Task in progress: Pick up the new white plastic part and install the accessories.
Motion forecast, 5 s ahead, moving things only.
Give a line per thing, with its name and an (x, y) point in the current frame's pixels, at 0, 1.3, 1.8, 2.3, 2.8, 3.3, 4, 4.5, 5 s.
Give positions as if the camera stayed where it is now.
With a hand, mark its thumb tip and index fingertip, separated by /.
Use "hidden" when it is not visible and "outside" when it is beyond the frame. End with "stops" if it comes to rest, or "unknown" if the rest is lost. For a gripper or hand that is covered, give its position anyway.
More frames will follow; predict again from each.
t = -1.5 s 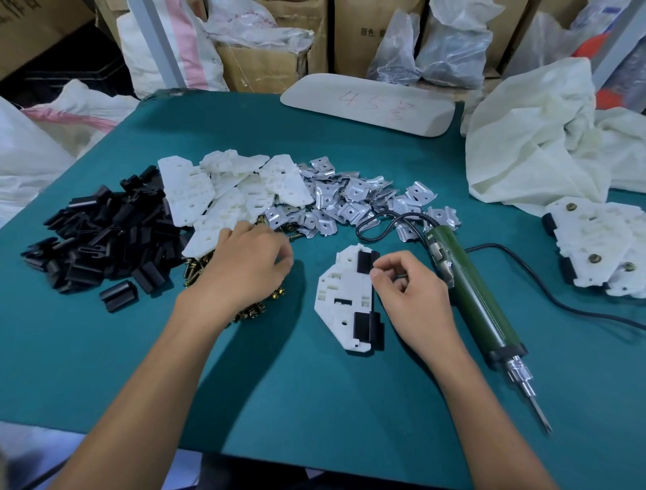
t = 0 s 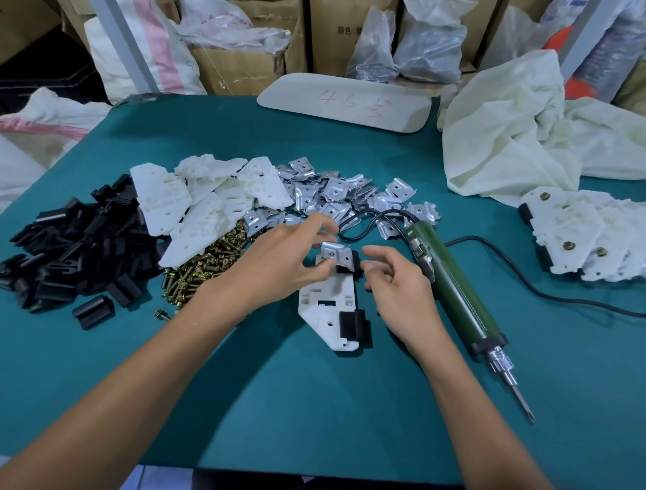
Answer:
left hand: (337, 262)/(334, 234) (335, 273)/(341, 238) (330, 262)/(332, 273) (322, 259)/(327, 287) (329, 198)/(313, 186) (338, 198)/(321, 164) (331, 334)/(348, 271) (332, 342)/(347, 279) (323, 334)/(334, 277)
right hand: (369, 264)/(359, 249) (358, 260)/(359, 248) (360, 259)/(360, 241) (355, 256)/(357, 239) (361, 260)/(357, 248) (365, 260)/(361, 250) (387, 331)/(365, 323) (365, 326)/(363, 318) (357, 319)/(363, 314)

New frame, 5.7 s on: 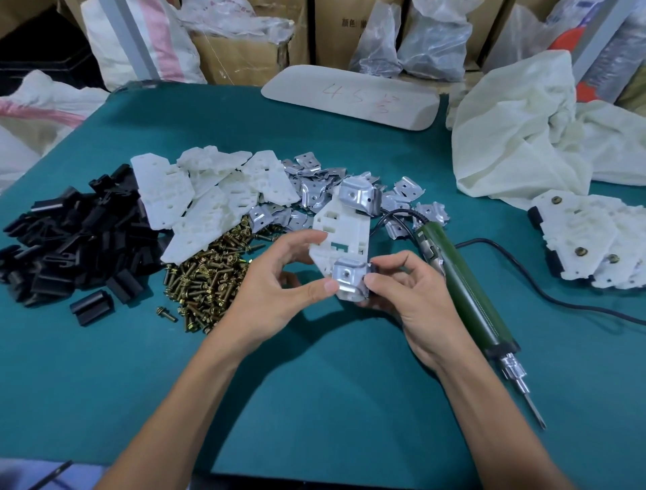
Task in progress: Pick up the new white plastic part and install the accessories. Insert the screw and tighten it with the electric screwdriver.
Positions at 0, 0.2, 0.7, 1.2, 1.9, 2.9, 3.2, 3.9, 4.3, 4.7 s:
white plastic plate with black clips: (343, 240) (342, 240) (333, 240) (333, 247) (335, 257) (333, 311) (333, 311) (333, 311) (333, 311) (343, 308)
silver metal bracket: (357, 195) (354, 194) (337, 195) (339, 204) (311, 238) hidden hidden hidden hidden hidden
silver metal bracket: (349, 278) (349, 277) (339, 267) (331, 265) (334, 253) hidden hidden hidden hidden hidden
brass screw: hidden hidden hidden hidden hidden hidden hidden (253, 242) (378, 300) (385, 297)
left hand: (340, 282)/(327, 236) (338, 281)/(324, 239) (318, 264)/(316, 237) (305, 269)/(311, 244) (308, 266)/(313, 240) (297, 256)/(302, 255) (251, 273)/(241, 263) (255, 273)/(252, 265) (298, 297)/(303, 286) (307, 307)/(311, 297)
right hand: (364, 280)/(373, 268) (363, 278)/(372, 266) (363, 269)/(363, 250) (362, 283)/(354, 242) (382, 263)/(357, 252) (357, 251)/(346, 241) (257, 261)/(250, 253) (273, 251)/(271, 246) (387, 290)/(384, 281) (386, 298)/(383, 286)

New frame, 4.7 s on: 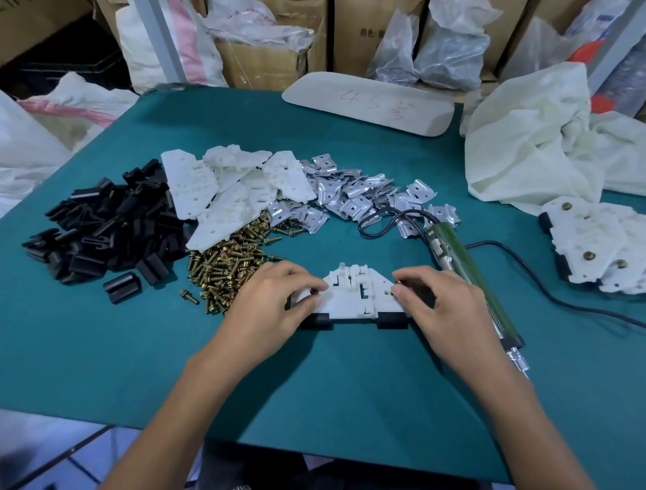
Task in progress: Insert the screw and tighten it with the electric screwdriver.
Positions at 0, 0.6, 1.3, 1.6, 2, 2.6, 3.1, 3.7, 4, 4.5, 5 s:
green electric screwdriver: (474, 288) (474, 288) (474, 288) (472, 289) (532, 257) (545, 226) (515, 152) (490, 158) (486, 162) (492, 162) (550, 135)
left hand: (321, 294)/(325, 286) (328, 294)/(328, 291) (330, 297)/(328, 265) (377, 322)/(361, 257) (384, 325)/(364, 265) (384, 323)/(363, 264) (383, 324)/(364, 266) (384, 325)/(364, 265) (384, 323)/(364, 266) (383, 325)/(361, 264) (375, 320)/(381, 263)
right hand: (396, 290)/(394, 280) (385, 290)/(393, 289) (394, 280)/(409, 273) (446, 294)/(471, 277) (494, 260)/(498, 264) (519, 197)/(502, 223) (437, 173)/(444, 187) (416, 181)/(429, 196) (412, 184)/(429, 197) (422, 179)/(434, 193) (472, 142)/(477, 165)

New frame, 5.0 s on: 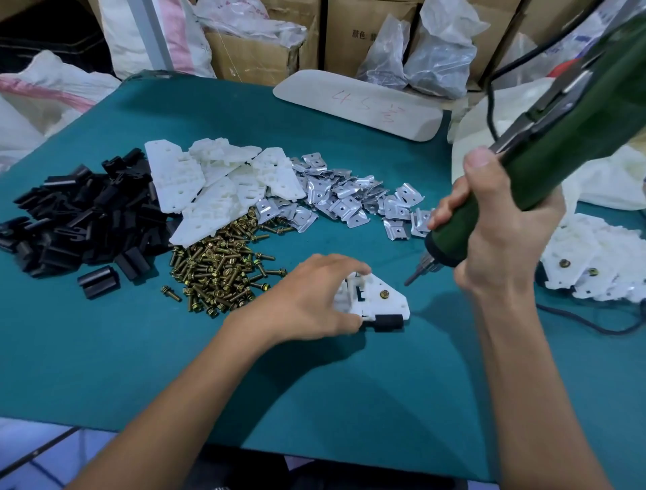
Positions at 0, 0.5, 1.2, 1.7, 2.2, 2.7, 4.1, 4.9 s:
brass screw: hidden (386, 314) (399, 298) (395, 304) (393, 304) (387, 300) (392, 315) (387, 289)
green electric screwdriver: (540, 147) (558, 160) (521, 172) (495, 174) (496, 176) (483, 179) (473, 209) (466, 289)
left hand: (361, 321)/(369, 265) (366, 339)/(358, 274) (391, 341)/(358, 275) (390, 332)/(356, 283) (386, 326)/(354, 282) (382, 321)/(352, 279) (381, 337)/(360, 287) (373, 315)/(353, 271)
right hand: (465, 149)/(468, 172) (478, 159)/(483, 183) (444, 186)/(449, 199) (422, 189)/(431, 206) (420, 194)/(428, 211) (411, 195)/(425, 208) (483, 180)/(440, 208) (447, 281)/(437, 274)

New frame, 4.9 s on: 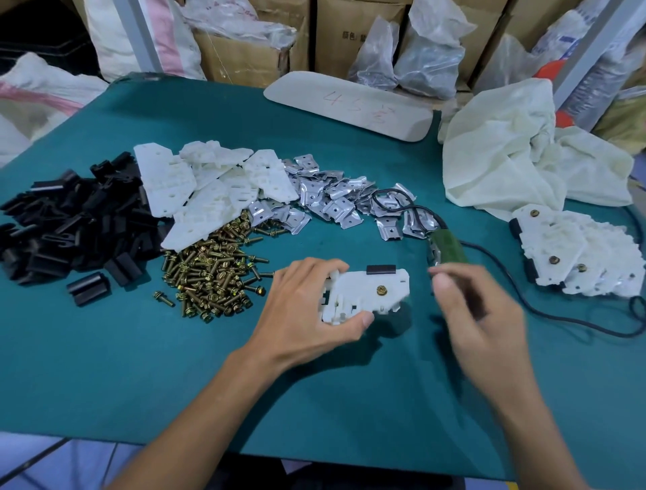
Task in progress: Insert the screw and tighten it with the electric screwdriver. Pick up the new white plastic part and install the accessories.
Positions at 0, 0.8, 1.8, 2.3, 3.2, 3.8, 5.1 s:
white plastic plate with black clips: (351, 294) (408, 273) (537, 250) (529, 248) stops
brass screw: (382, 290) (408, 313) (505, 278) (540, 265) stops
brass screw: hidden (405, 229) (521, 216) stops
green electric screwdriver: (459, 288) hidden (467, 293) (476, 293) (487, 292) stops
white plastic plate: (165, 179) (165, 179) (165, 179) (165, 179) (164, 161) (182, 132) (344, 277)
left hand: (368, 316)/(347, 272) (362, 301)/(348, 261) (356, 301)/(353, 289) (354, 299)/(351, 290) (239, 206)/(226, 188) (208, 159)/(167, 116) (316, 281)/(306, 258)
right hand: (440, 280)/(430, 274) (412, 267)/(431, 236) (521, 234)/(547, 210) (465, 307)/(471, 251) (360, 271)/(359, 260) (362, 264)/(362, 253) (370, 294)/(394, 272)

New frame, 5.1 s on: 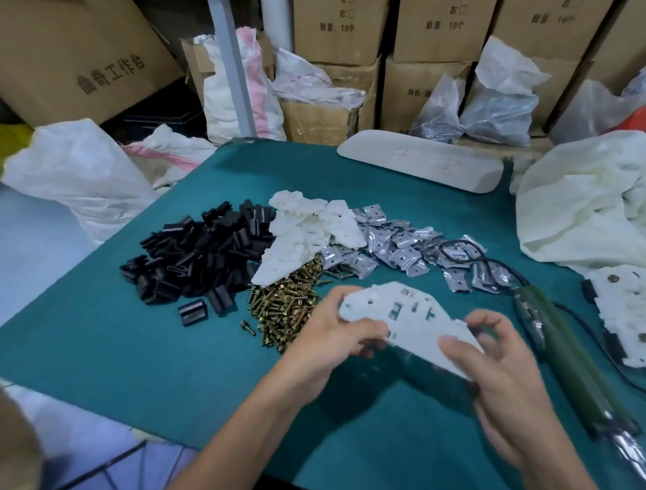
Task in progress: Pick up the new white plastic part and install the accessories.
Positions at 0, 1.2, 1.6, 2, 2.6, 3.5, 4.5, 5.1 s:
white plastic plate: (412, 325) (430, 359) (430, 359) (438, 359) (431, 346) (414, 324) (422, 354) (422, 354)
black plastic clip: hidden (257, 203) (457, 287) (459, 313) (435, 305) (416, 283) (444, 320) (444, 320)
black plastic clip: hidden hidden (390, 291) (386, 285) (388, 285) (476, 338) (446, 382) (446, 382)
silver metal bracket: (456, 280) (456, 280) (456, 280) (456, 280) (456, 280) (456, 280) (457, 280) (379, 285)
left hand: (385, 327)/(375, 303) (263, 211)/(253, 218) (415, 299)/(403, 279) (453, 341)/(414, 318) (435, 319)/(423, 299) (408, 300)/(395, 288) (465, 286)/(456, 272) (376, 272)/(381, 274)
right hand: (439, 345)/(464, 326) (444, 301)/(442, 293) (454, 288)/(453, 277) (472, 312)/(458, 294) (434, 298)/(438, 292) (470, 327)/(463, 322) (487, 308)/(477, 324) (480, 309)/(475, 319)

